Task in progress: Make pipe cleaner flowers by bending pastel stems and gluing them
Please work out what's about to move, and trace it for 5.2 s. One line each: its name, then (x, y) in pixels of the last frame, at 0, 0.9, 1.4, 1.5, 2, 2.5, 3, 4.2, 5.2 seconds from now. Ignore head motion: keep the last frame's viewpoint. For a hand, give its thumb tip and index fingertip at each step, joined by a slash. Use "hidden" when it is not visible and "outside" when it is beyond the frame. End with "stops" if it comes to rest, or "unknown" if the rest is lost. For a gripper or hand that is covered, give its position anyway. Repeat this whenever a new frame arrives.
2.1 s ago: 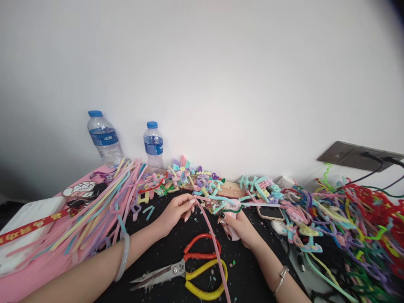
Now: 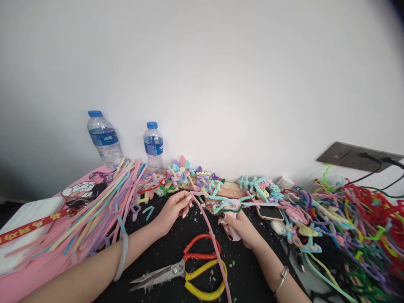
left hand: (193, 196)/(194, 202) (194, 199)/(195, 205) (196, 200)/(198, 205) (197, 200)/(198, 206) (199, 202)/(200, 208) (197, 200)/(199, 206) (194, 199)/(196, 204) (198, 203)/(201, 207) (201, 207)/(206, 212)

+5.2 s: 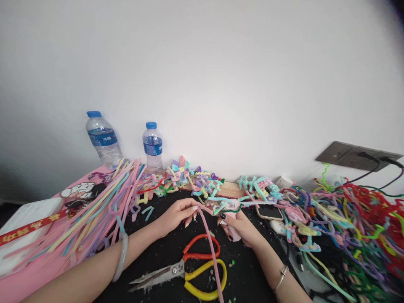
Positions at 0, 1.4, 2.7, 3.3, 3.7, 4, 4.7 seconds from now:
pale pink glue gun: (231, 210) (231, 209) (232, 210) (233, 210) (240, 208) (243, 202) (230, 206)
left hand: (201, 207)/(205, 212) (201, 207)/(204, 213) (199, 204)/(201, 210) (198, 203)/(201, 209) (196, 201)/(198, 206) stops
right hand: (222, 215)/(224, 221) (222, 216)/(223, 221) (222, 216)/(223, 222) (223, 217)/(224, 223) (232, 213)/(230, 217) (235, 204)/(232, 204) (231, 212)/(231, 199)

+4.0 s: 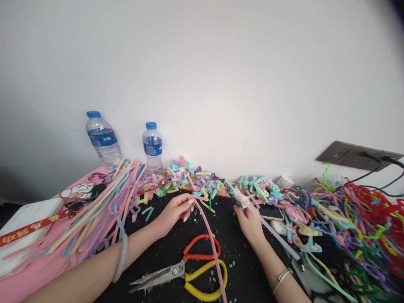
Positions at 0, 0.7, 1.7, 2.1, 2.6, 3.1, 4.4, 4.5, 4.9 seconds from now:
pink pipe cleaner: (211, 237) (214, 237) (239, 238) (238, 237) (239, 236) (239, 236) stops
pale pink glue gun: (243, 202) (230, 207) stops
left hand: (194, 199)/(196, 205) (194, 199)/(196, 205) (199, 213)/(203, 202) (199, 214)/(203, 206) (201, 216)/(205, 214) (202, 218)/(206, 218) (202, 219)/(203, 220) (201, 218)/(202, 218) (200, 216)/(199, 218)
right hand: (235, 204)/(232, 204) (232, 212)/(231, 199) (224, 216)/(228, 230) (222, 218)/(227, 232) (223, 217)/(228, 232) (223, 216)/(227, 230) (216, 219)/(210, 223) stops

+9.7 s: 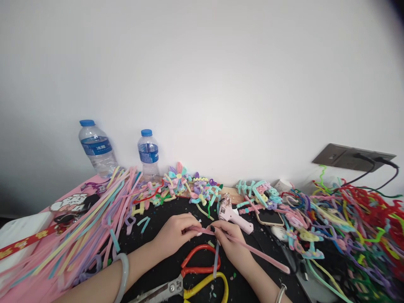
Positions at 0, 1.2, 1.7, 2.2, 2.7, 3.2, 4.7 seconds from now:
pink pipe cleaner: (237, 241) (236, 243) (238, 237) (240, 237) (238, 237) (237, 237) (229, 250)
left hand: (198, 231)/(201, 232) (199, 231)/(202, 235) (197, 229)/(201, 230) (196, 224)/(198, 226) (195, 223)/(197, 228) (195, 223)/(196, 228) (197, 216)/(199, 226)
right hand: (213, 227)/(207, 231) (212, 228)/(206, 234) (216, 223)/(211, 228) (217, 221)/(213, 230) (217, 223)/(211, 229) (216, 224)/(211, 230) (212, 236)/(218, 250)

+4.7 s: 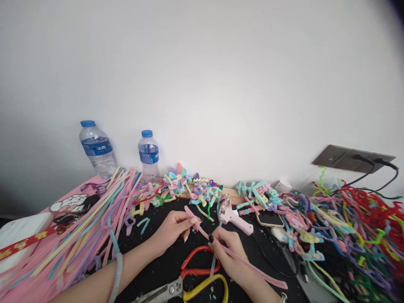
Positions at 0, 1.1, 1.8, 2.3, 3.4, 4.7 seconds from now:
pink pipe cleaner: (230, 252) (226, 249) (229, 250) (230, 246) (229, 244) (187, 246)
left hand: (198, 217)/(200, 228) (201, 224)/(202, 226) (200, 221)/(202, 220) (202, 225)/(202, 224) (199, 220)/(202, 221) (189, 205)/(190, 208)
right hand: (213, 238)/(219, 251) (213, 236)/(215, 252) (212, 233)/(216, 253) (214, 229)/(217, 251) (213, 230)/(215, 252) (213, 235)/(215, 248)

